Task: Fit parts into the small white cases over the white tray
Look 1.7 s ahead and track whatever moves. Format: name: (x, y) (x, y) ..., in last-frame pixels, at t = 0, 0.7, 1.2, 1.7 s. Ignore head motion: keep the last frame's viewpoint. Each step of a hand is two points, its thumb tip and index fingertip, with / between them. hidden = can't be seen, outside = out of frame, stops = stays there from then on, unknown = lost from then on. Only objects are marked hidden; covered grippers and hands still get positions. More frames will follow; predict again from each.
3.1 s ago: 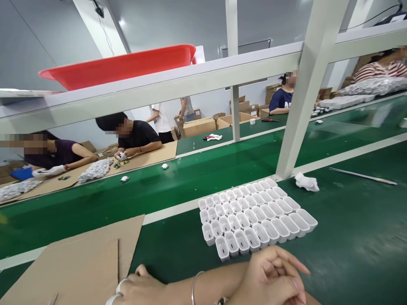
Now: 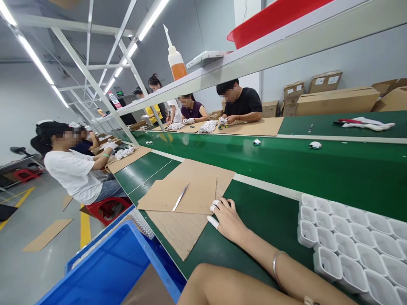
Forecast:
right hand: (209, 214)/(211, 213) (215, 210)/(214, 207) (217, 215)/(212, 211) (213, 216)/(212, 213)

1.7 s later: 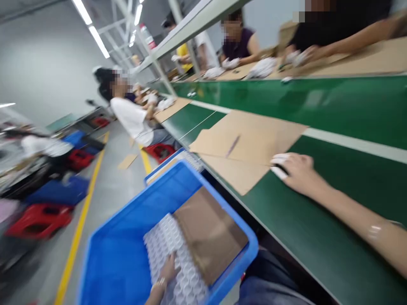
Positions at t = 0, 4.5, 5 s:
left hand: (180, 258)/(177, 252) outside/(364, 118) (181, 197)/(175, 192)

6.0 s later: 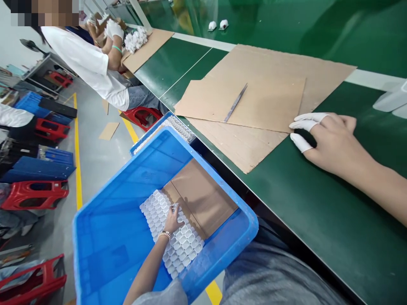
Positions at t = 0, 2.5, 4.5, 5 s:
row of white cases: (174, 212) outside stops
right hand: (293, 134)/(288, 128) (285, 142)/(287, 132) unknown

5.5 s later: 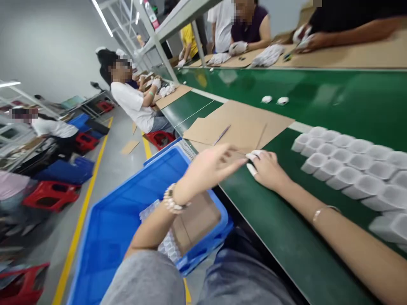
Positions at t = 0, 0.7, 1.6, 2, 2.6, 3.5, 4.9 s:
row of white cases: hidden (150, 210) hidden hidden (344, 188) (352, 189) (352, 189)
small white case: hidden hidden hidden hidden hidden (286, 164) (360, 172)
white insert with circuit board: (282, 101) (282, 101) (282, 101) (282, 101) (282, 101) (384, 120) outside
left hand: (247, 162)/(238, 153) (159, 214)/(158, 206) (170, 199)/(169, 189) unknown
right hand: (245, 164)/(244, 157) (247, 166)/(250, 157) (246, 164)/(244, 158) (283, 148)/(283, 134) outside (370, 127)/(375, 121) outside

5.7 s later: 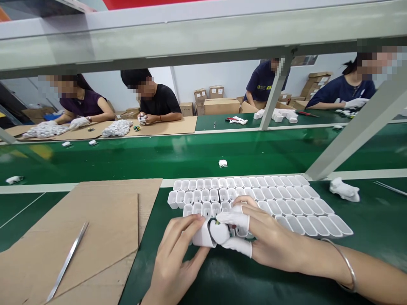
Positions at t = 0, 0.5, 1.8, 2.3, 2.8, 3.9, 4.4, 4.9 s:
small white case: (203, 232) (203, 235) (272, 160) hidden hidden (326, 164) stops
small white case: hidden hidden hidden hidden (187, 242) (199, 259) (199, 258) (203, 258)
white insert with circuit board: (219, 231) (211, 229) (273, 157) hidden hidden hidden hidden hidden
white insert with circuit board: (223, 163) (223, 163) (223, 163) (288, 164) (297, 164) (220, 256) stops
right hand: (226, 242)/(215, 221) (221, 245)/(210, 229) (272, 161)/(274, 157) (260, 162)/(260, 158) (260, 160)/(259, 157) (229, 279)/(219, 246) (230, 278)/(215, 241) (225, 274)/(212, 241)

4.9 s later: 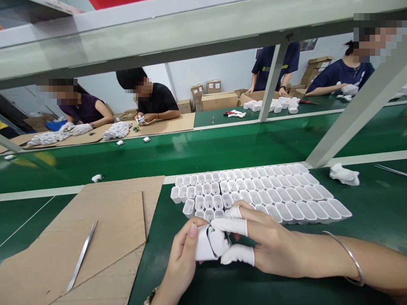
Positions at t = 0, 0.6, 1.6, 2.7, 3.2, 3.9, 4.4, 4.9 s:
small white case: (204, 243) (202, 243) (199, 245) (221, 161) (222, 165) stops
small white case: (189, 207) (189, 207) (189, 207) (189, 211) (184, 223) (170, 212) (187, 239) (187, 236)
white insert with circuit board: (218, 241) (209, 236) (206, 238) (222, 158) (222, 162) stops
white insert with circuit board: (97, 178) (97, 178) (97, 178) (97, 178) (97, 178) (153, 163) (192, 253) (195, 237)
left hand: (195, 223)/(208, 235) (186, 225)/(203, 232) (185, 235)/(198, 232) (178, 224)/(186, 216) (179, 231)/(180, 229) (168, 221)/(158, 205) (175, 228)/(193, 223) (177, 227)/(192, 220)
right hand: (226, 256)/(211, 227) (219, 267)/(209, 237) (224, 282)/(208, 254) (224, 161)/(219, 151) (165, 172)/(167, 166) (175, 167)/(171, 159) (211, 261)/(197, 227) (210, 250)/(200, 223)

